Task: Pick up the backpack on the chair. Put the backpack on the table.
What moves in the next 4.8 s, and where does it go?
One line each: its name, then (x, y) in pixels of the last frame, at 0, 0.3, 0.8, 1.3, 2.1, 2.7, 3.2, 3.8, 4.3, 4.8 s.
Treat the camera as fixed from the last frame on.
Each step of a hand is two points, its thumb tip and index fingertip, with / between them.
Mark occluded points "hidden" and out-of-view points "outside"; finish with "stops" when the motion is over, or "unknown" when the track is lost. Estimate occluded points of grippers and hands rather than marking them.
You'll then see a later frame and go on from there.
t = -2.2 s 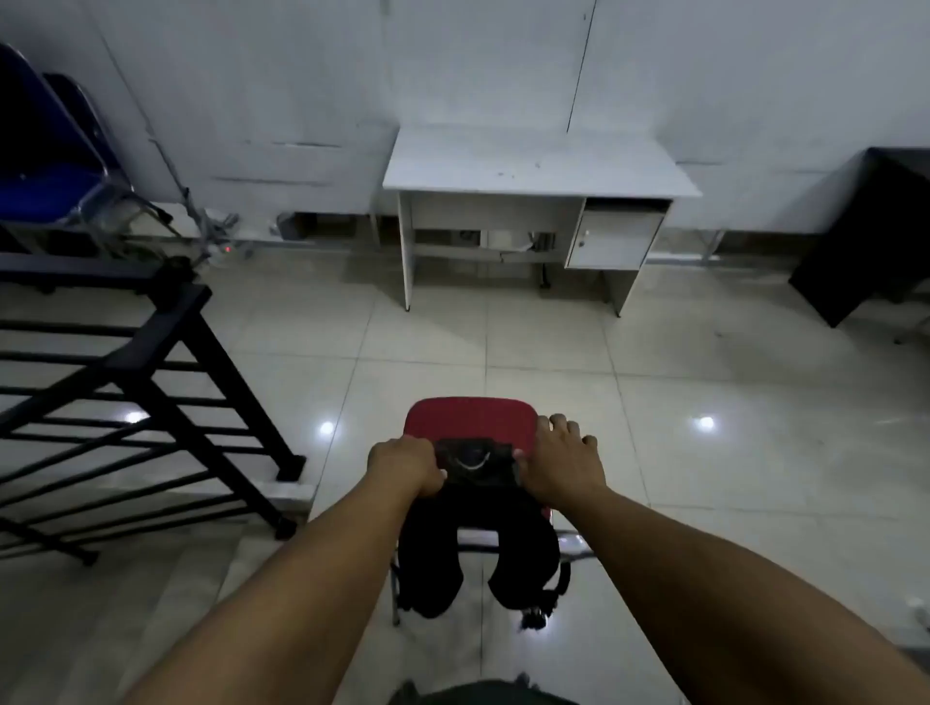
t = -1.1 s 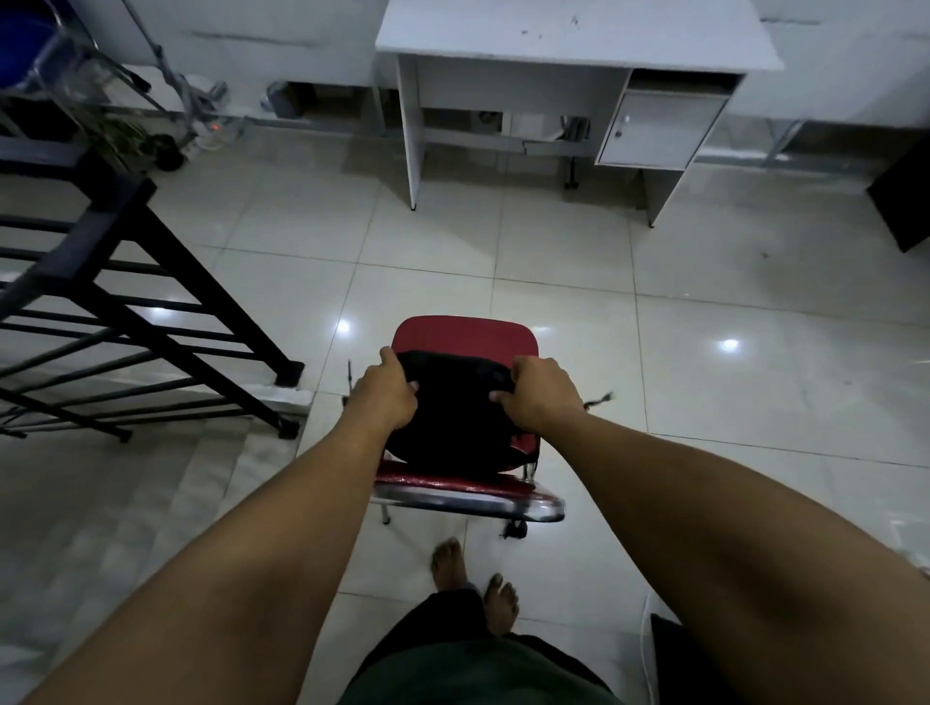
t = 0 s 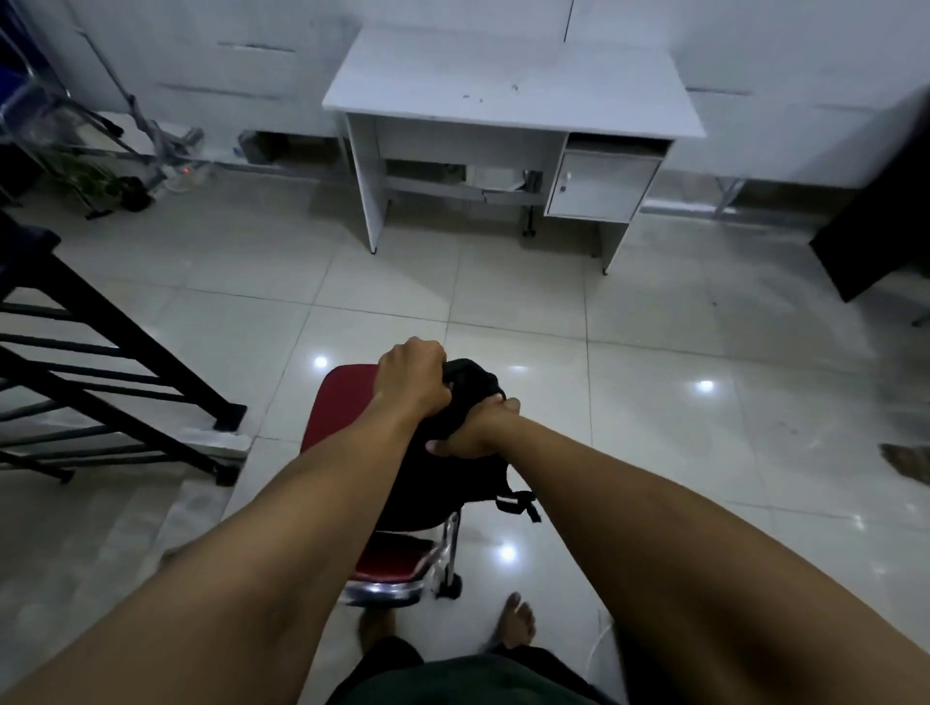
black Nike backpack: (443, 465) (469, 454) (511, 380) (565, 333) (627, 209) (636, 81) (624, 62) (620, 65) (609, 79) (600, 84)
left hand: (432, 388)/(430, 384) (479, 349)/(464, 356) (573, 257)/(545, 277) (566, 238)/(566, 215) (651, 66)/(654, 61) outside outside outside outside outside
right hand: (424, 447)/(483, 402) (436, 416)/(484, 347) (583, 311)/(568, 306) (645, 236)/(631, 234) (730, 85)/(714, 78) outside outside outside outside outside

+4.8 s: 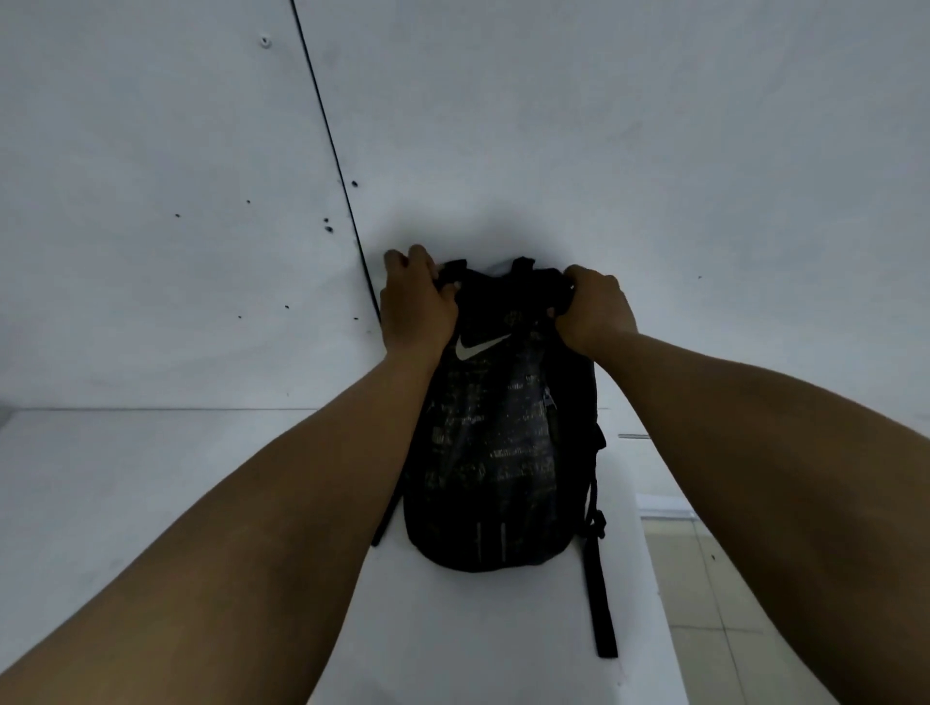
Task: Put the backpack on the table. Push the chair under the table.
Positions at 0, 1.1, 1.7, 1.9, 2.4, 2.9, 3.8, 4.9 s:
black Nike backpack: (497, 424) (502, 397) (508, 346) stops
left hand: (447, 280)/(435, 282) (426, 429)/(404, 409) outside outside outside unknown
right hand: (558, 310)/(563, 296) (480, 437)/(502, 446) outside outside outside unknown

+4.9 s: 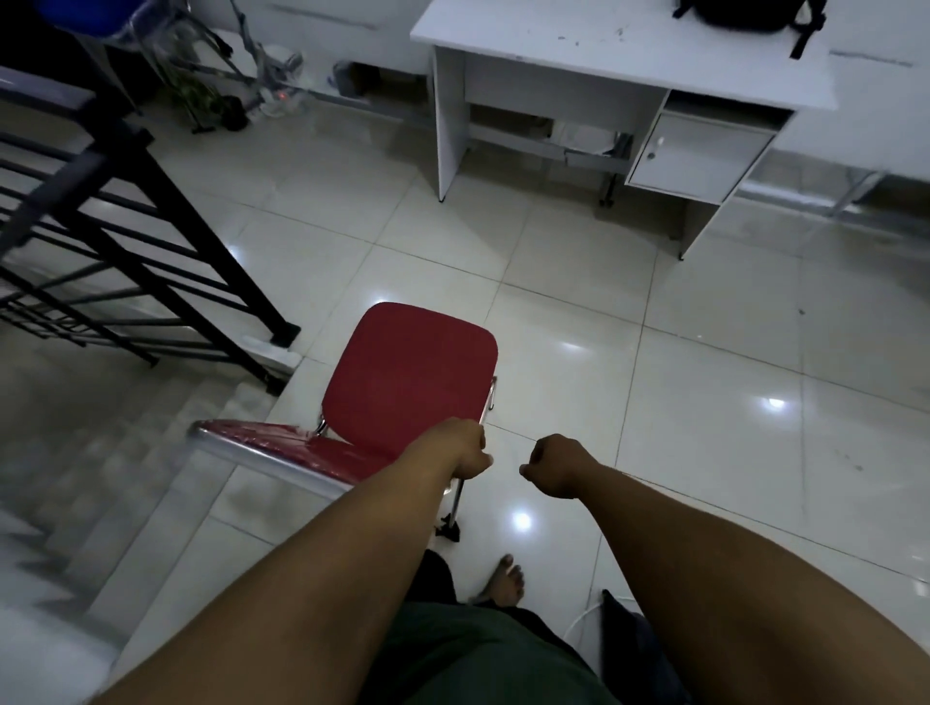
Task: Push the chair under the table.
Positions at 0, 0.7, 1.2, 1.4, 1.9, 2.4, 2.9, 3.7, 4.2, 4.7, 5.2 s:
red chair with chrome frame: (404, 390) (404, 390) (414, 384) (417, 383) (420, 385) (433, 359) (457, 316) (490, 255) (511, 214) (526, 177) (531, 163)
left hand: (490, 453)/(479, 442) (361, 478)/(358, 462) (270, 463)/(304, 446) (262, 458)/(292, 434) (257, 444)/(296, 426) (281, 397)/(313, 385) (336, 314)/(363, 309) (414, 211)/(437, 208) (467, 152)/(481, 153) (494, 104)/(507, 105) (514, 67)/(530, 67)
right hand: (523, 464)/(540, 470) (396, 454)/(405, 470) (280, 483)/(335, 465) (292, 499)/(329, 473) (355, 479)/(346, 441) (373, 432)/(364, 398) (423, 344)/(410, 321) (489, 241)/(475, 218) (537, 170)/(524, 164) (562, 114)/(548, 111) (577, 75)/(564, 72)

